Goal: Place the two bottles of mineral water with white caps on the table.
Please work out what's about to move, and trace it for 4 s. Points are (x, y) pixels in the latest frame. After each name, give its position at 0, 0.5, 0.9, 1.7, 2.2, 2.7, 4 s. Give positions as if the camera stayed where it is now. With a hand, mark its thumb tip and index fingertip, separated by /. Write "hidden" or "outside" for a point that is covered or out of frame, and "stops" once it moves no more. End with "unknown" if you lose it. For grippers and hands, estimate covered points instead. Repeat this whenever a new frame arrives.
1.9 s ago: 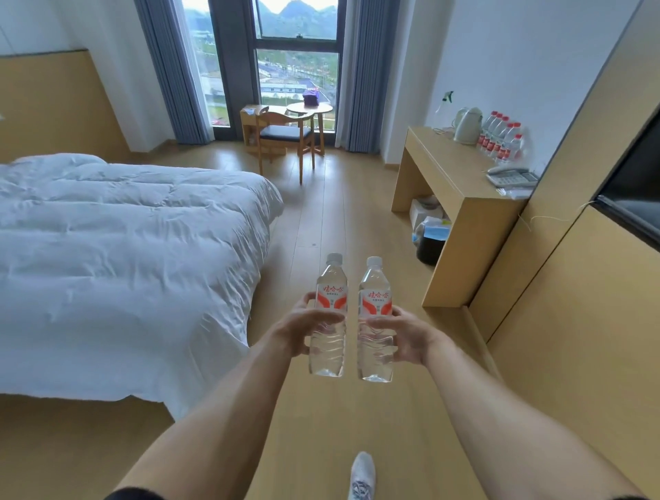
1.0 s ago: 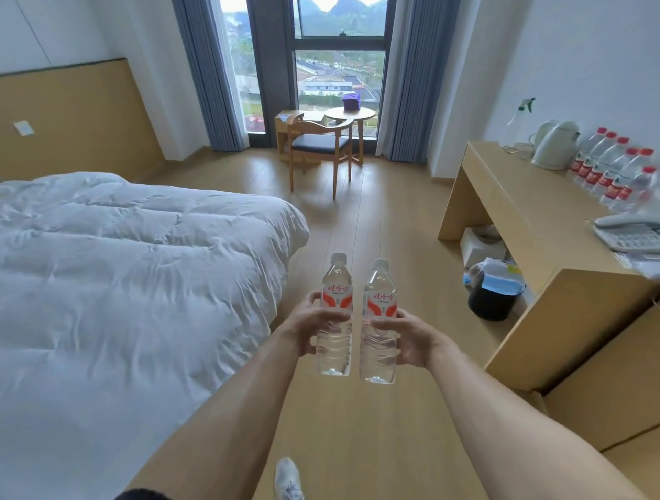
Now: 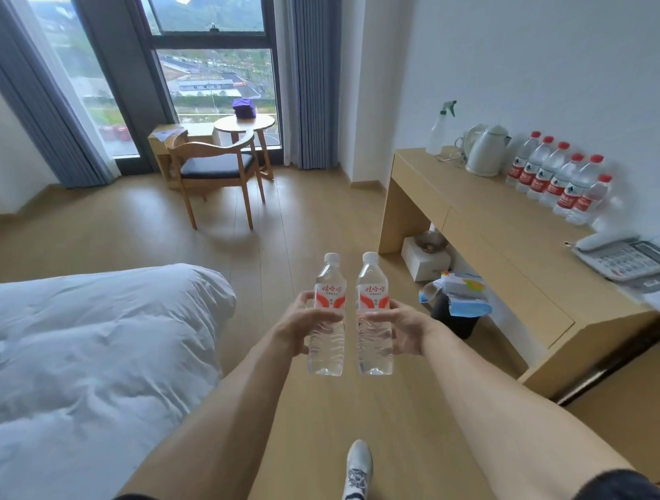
white-capped water bottle: (328, 316) (333, 228) (345, 201) (399, 159) (458, 151) (486, 149) (500, 159)
white-capped water bottle: (373, 315) (362, 226) (367, 203) (415, 164) (473, 158) (498, 160) (512, 169)
left hand: (344, 322)/(327, 299) (345, 228)/(331, 219) (355, 200)/(344, 195) (404, 158)/(404, 157) (461, 152)/(464, 150) (486, 148)/(493, 150) (495, 164)/(505, 156)
right hand: (361, 322)/(364, 307) (354, 227)/(355, 223) (360, 202)/(361, 202) (407, 162)/(413, 164) (463, 156)/(472, 159) (486, 155)/(502, 162) (497, 170)/(518, 168)

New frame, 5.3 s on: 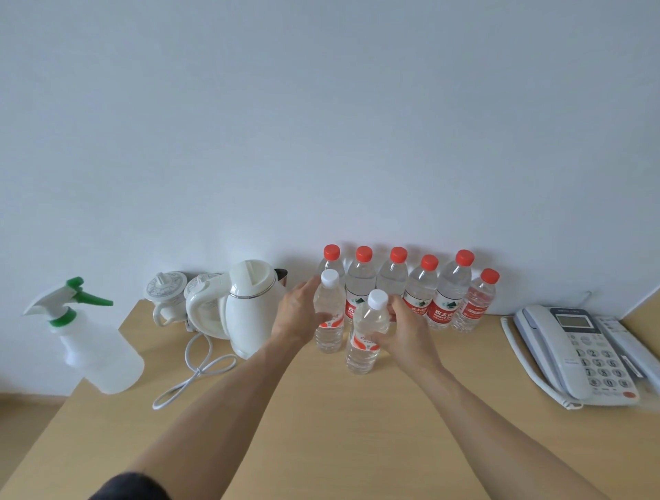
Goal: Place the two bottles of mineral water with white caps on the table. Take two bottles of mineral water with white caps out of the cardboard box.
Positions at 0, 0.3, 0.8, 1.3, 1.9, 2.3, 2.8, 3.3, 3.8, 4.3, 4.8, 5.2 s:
white-capped water bottle: (368, 332) (363, 318) (361, 309) (361, 310) (362, 309) (361, 310) (361, 311) (359, 314) (359, 314) (359, 314) hidden hidden
left hand: (333, 317)/(326, 283) (330, 318)/(323, 284) (328, 315)/(318, 291) (330, 318)/(320, 293) (328, 315)/(315, 292) (328, 315)/(315, 293) (322, 310)/(317, 291) (315, 236)/(311, 224) (420, 228)/(414, 216) (626, 345)/(602, 323) outside unknown
right hand: (366, 337)/(379, 310) (360, 320)/(372, 296) (356, 313)/(370, 293) (357, 310)/(370, 288) (360, 311)/(369, 286) (362, 313)/(369, 285) (365, 313)/(367, 285) (401, 287)/(396, 271) (467, 283)/(472, 277) outside outside unknown

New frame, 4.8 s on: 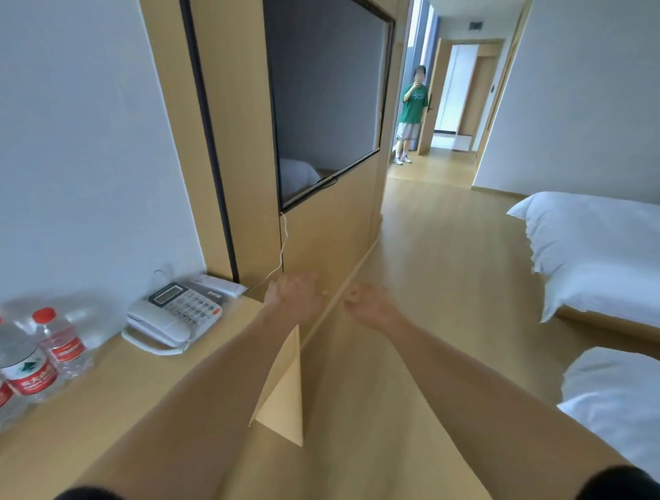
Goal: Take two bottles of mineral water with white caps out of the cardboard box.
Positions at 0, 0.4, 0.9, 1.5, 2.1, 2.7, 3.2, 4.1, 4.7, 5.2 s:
left hand: (324, 290)/(314, 283) (433, 283)/(424, 273) (467, 244)/(461, 232) (472, 214)/(471, 207) (502, 190)/(500, 185) (496, 174)/(495, 172) (494, 161)/(493, 160) (503, 150)/(502, 149) (495, 142)/(495, 141) (497, 142)/(498, 141)
right hand: (341, 300)/(350, 294) (459, 299)/(470, 295) (500, 263)/(516, 254) (506, 228)/(521, 222) (530, 200)/(539, 197) (516, 180)/(524, 179) (512, 167)/(519, 166) (517, 155)/(521, 154) (507, 144)/(512, 145) (508, 144)/(512, 144)

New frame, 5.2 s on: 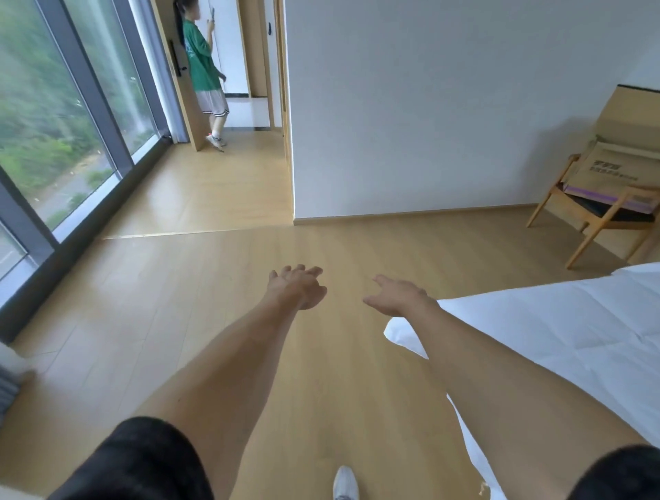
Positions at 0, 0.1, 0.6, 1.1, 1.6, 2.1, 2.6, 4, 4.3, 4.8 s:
left hand: (320, 285)/(318, 267) (323, 262)/(321, 247) (345, 200)/(345, 192) (375, 159)/(379, 155) (419, 152)/(425, 150) (470, 142)/(475, 141) (529, 146)/(536, 147) (653, 139)/(655, 141) outside outside
right hand: (365, 295)/(375, 276) (361, 271)/(370, 256) (371, 210)/(377, 205) (392, 171)/(404, 170) (435, 164)/(448, 165) (483, 153)/(495, 154) (542, 155)/(557, 156) outside outside outside

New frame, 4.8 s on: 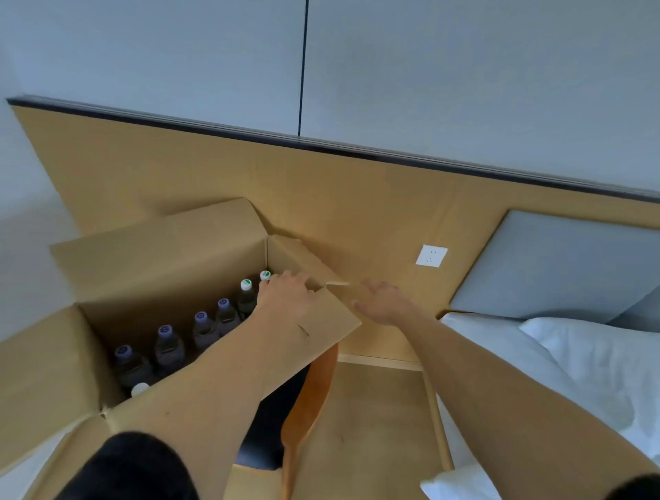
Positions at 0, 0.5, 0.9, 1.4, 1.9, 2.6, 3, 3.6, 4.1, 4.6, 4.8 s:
white-capped water bottle: hidden (208, 360) (208, 360) (208, 360) (204, 350) (212, 349) (215, 347) (201, 303) (176, 278) (171, 274) (169, 277)
white-capped water bottle: hidden (270, 324) (270, 324) (270, 324) (257, 319) (253, 327) (253, 324) (238, 291) (224, 268) (216, 267) (214, 264)
left hand: (309, 290)/(307, 279) (226, 282)/(220, 270) (212, 320)/(196, 309) (213, 370)/(203, 355) (212, 361)/(201, 349) (220, 363)/(203, 352) (218, 358)/(202, 345) (202, 314)/(200, 305) (163, 268)/(180, 277) (176, 264)/(170, 273) (174, 271)/(175, 279)
right hand: (351, 301)/(364, 283) (267, 276)/(270, 259) (251, 293)/(248, 283) (277, 324)/(257, 326) (256, 324)/(246, 319) (255, 336)/(238, 323) (252, 334)/(243, 319) (233, 285)/(230, 280) (215, 244)/(209, 258) (202, 240)/(200, 256) (198, 238)/(195, 259)

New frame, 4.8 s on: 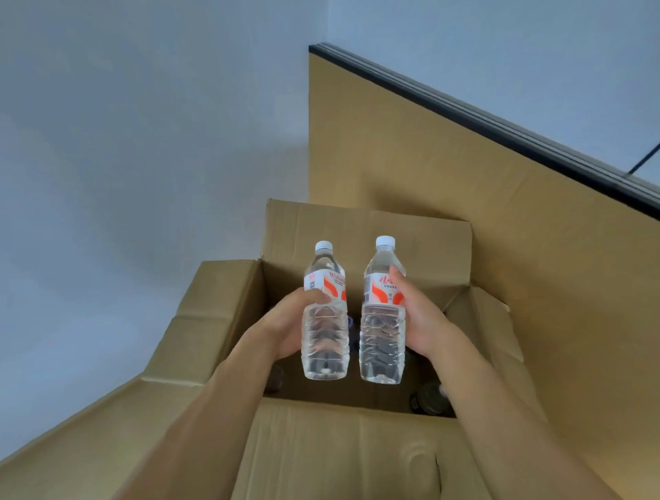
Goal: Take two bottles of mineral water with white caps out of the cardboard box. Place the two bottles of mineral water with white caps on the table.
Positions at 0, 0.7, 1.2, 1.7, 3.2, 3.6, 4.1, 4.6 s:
white-capped water bottle: (325, 313) (315, 339) (192, 428) outside hidden hidden hidden hidden
white-capped water bottle: (383, 312) (370, 311) (271, 359) outside hidden hidden hidden hidden
left hand: (336, 302)/(336, 299) (303, 316)/(314, 315) (211, 404)/(190, 386) outside unknown
right hand: (384, 270)/(368, 286) (369, 289)/(353, 293) (249, 338)/(240, 348) outside unknown

